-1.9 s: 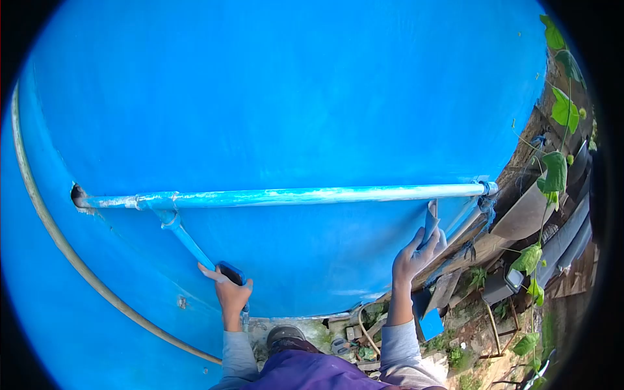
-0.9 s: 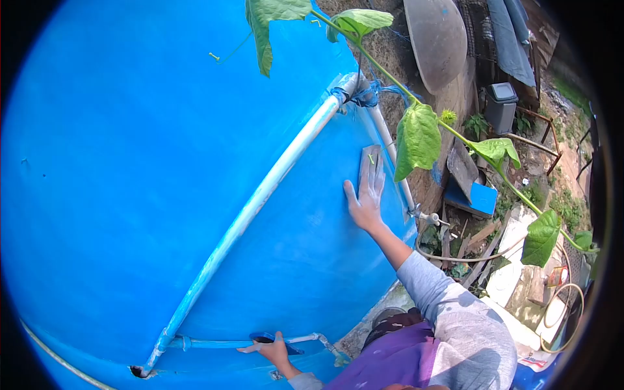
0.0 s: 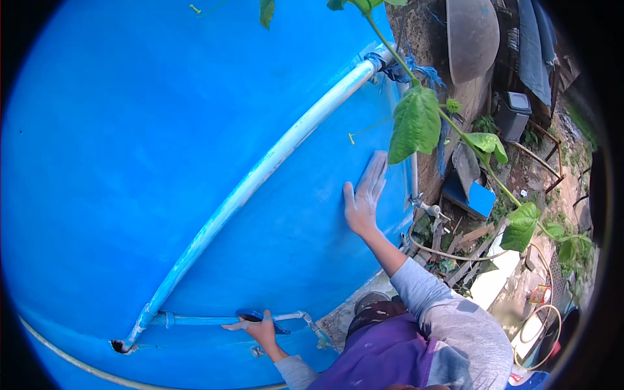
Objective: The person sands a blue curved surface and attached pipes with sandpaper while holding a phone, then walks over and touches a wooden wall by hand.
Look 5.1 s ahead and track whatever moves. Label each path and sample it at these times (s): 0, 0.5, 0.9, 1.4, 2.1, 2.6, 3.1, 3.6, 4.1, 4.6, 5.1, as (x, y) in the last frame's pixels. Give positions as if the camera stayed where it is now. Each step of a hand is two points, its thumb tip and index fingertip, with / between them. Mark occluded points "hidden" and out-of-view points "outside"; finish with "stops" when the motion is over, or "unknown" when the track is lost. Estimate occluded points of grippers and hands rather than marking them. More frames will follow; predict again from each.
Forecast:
folded sandpaper: (375, 168) (367, 164) (346, 197) (350, 211) (352, 163) (353, 162) (354, 150) (364, 143) (373, 141) (369, 145) (318, 157)
left hand: (266, 309)/(231, 311) (265, 310)/(229, 315) (263, 309)/(221, 325) (264, 309)/(223, 327) (264, 308)/(223, 326) (263, 308)/(222, 326) (262, 308)/(222, 327) (266, 311)/(230, 316) (267, 313)/(237, 310) (267, 311)/(238, 309) (261, 309)/(221, 327)
right hand: (342, 185)/(374, 159) (327, 194)/(363, 160) (317, 220)/(347, 185) (327, 224)/(350, 199) (327, 183)/(349, 153) (323, 188)/(359, 154) (325, 177)/(350, 144) (330, 178)/(364, 142) (329, 184)/(361, 143) (325, 183)/(363, 142) (289, 192)/(325, 137)

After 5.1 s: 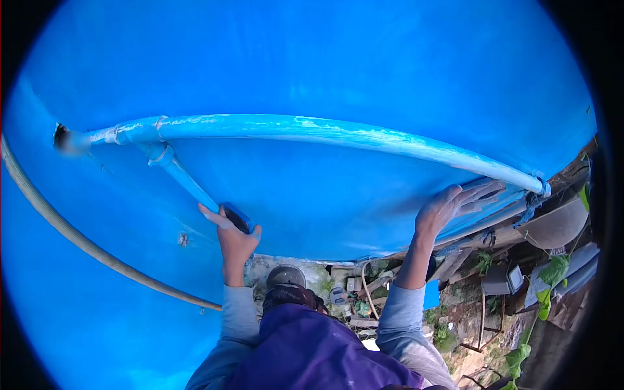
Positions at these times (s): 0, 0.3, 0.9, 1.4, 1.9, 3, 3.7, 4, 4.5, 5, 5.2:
folded sandpaper: (478, 189) (397, 204) (461, 196) (465, 212) (469, 213) (429, 176) (410, 211) (474, 202) (443, 200) (426, 208) (420, 239)
left hand: (255, 222)/(196, 205) (251, 224)/(194, 206) (258, 227)/(200, 205) (257, 231)/(237, 209) (253, 227)/(200, 204) (256, 226)/(201, 203) (254, 231)/(220, 200) (252, 229)/(226, 203) (247, 228)/(201, 203) (250, 230)/(214, 200) (246, 231)/(228, 206)
right hand: (445, 185)/(482, 179) (365, 212)/(414, 193) (414, 196)/(459, 188) (423, 196)/(462, 199) (432, 202)/(468, 206) (363, 180)/(440, 167) (374, 213)/(422, 203) (434, 197)/(470, 198) (400, 208)/(445, 199) (390, 211)/(434, 208) (415, 226)/(426, 235)

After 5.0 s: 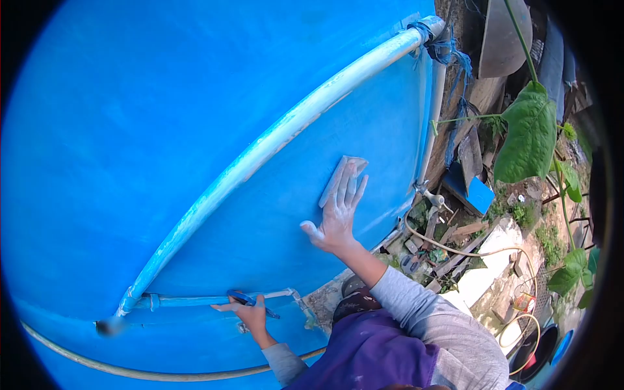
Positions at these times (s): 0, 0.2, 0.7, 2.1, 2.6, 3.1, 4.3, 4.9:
folded sandpaper: (343, 178) (394, 187) (397, 186) (356, 184) (401, 160) (406, 169) (290, 166) (407, 158)
phone in blue case: (245, 299) (244, 299) (245, 300) (258, 302) (239, 293) (246, 291) stops
left hand: (259, 295)/(218, 295) (259, 296)/(233, 290) (256, 293)/(212, 300) (264, 320)/(283, 271) (243, 308)/(259, 259) (253, 307)/(267, 257) (259, 307)/(281, 263) (258, 309)/(283, 269)
right hand: (311, 213)/(352, 169) (375, 183)/(400, 175) (393, 170)/(410, 175) (328, 205)/(369, 172) (377, 173)/(410, 155) (380, 175)/(411, 164) (272, 219)/(293, 144) (382, 156)/(413, 147)

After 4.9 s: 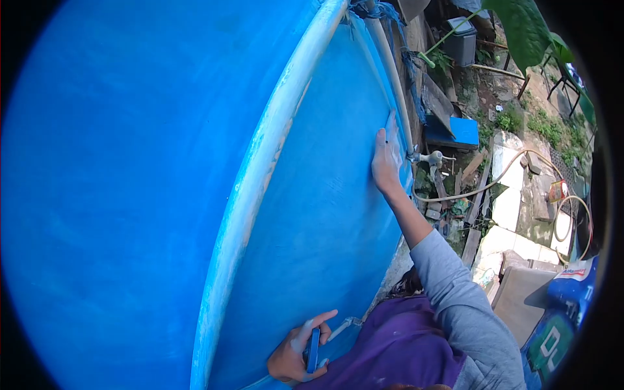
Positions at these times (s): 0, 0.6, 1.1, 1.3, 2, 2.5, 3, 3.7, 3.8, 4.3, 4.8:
folded sandpaper: (392, 132) (377, 170) (357, 215) (380, 205) (366, 220) (369, 209) (381, 202) (358, 219) (357, 225) (363, 223) (378, 196)
left hand: (330, 360)/(334, 310) (335, 350)/(328, 298) (332, 350)/(327, 297) (332, 351)/(329, 299) (333, 349)/(329, 297) (330, 351)/(329, 299) (332, 349)/(329, 298) (334, 350)/(329, 297) (334, 350)/(329, 297) (333, 349)/(330, 298) (333, 353)/(332, 302)
right hand: (368, 143)/(390, 119) (348, 217)/(374, 168) (338, 247)/(366, 204) (360, 231)/(381, 199) (352, 251)/(374, 211) (350, 244)/(373, 200) (359, 232)/(382, 197) (345, 258)/(366, 210) (341, 264)/(358, 217) (349, 249)/(369, 208) (346, 240)/(366, 194)

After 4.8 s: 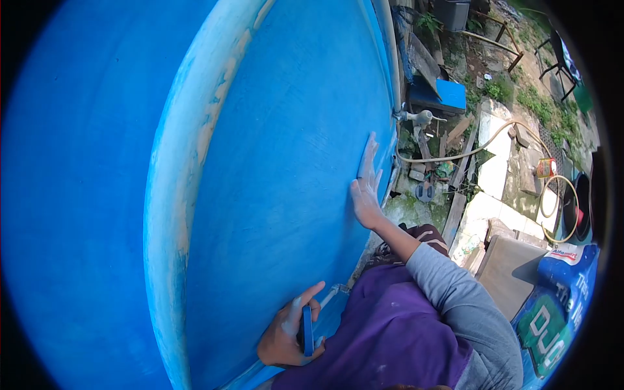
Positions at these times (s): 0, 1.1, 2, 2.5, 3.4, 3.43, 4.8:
folded sandpaper: (369, 156) (326, 104) (463, 211) (461, 285) (466, 304) (466, 303) hidden
phone in blue case: (307, 331) hidden (305, 328) (342, 291) (374, 252) (377, 252) hidden
left hand: (324, 338)/(320, 283) (327, 343)/(319, 282) (326, 339)/(318, 285) (355, 311)/(359, 252) (383, 251)/(378, 252) (384, 251)/(380, 252) (513, 146)/(509, 150)
right hand: (332, 208)/(353, 154) (341, 159)/(331, 86) (463, 209)/(462, 208) (463, 280)/(460, 279) (470, 296)/(468, 298) (469, 295)/(466, 298) (517, 258)/(512, 260)

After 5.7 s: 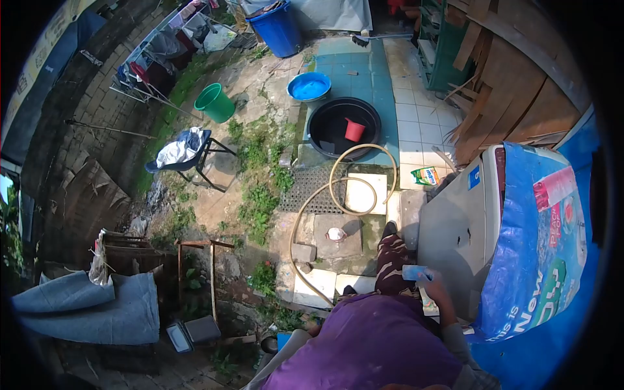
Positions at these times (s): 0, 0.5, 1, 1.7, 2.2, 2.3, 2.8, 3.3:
folded sandpaper: (415, 273) (439, 187) (457, 116) (492, 26) (489, 19) (488, 17) (498, 37) (537, 79)
phone in blue case: hidden (312, 232) (321, 162) (329, 92) (362, 86) (369, 85) (399, 81) hidden
left hand: (321, 323)/(320, 326) (322, 225)/(319, 230) (338, 193)/(338, 198) (339, 95)/(335, 97) (388, 89)/(386, 92) (394, 86)/(392, 89) (404, 86)/(403, 91) (411, 90)/(409, 96)
right hand: (420, 275)/(423, 274) (447, 190)/(446, 194) (465, 120)/(464, 125) (497, 26)/(501, 29) (495, 22)/(496, 24) (493, 21)/(493, 22) (503, 38)/(502, 41) (534, 77)/(533, 82)

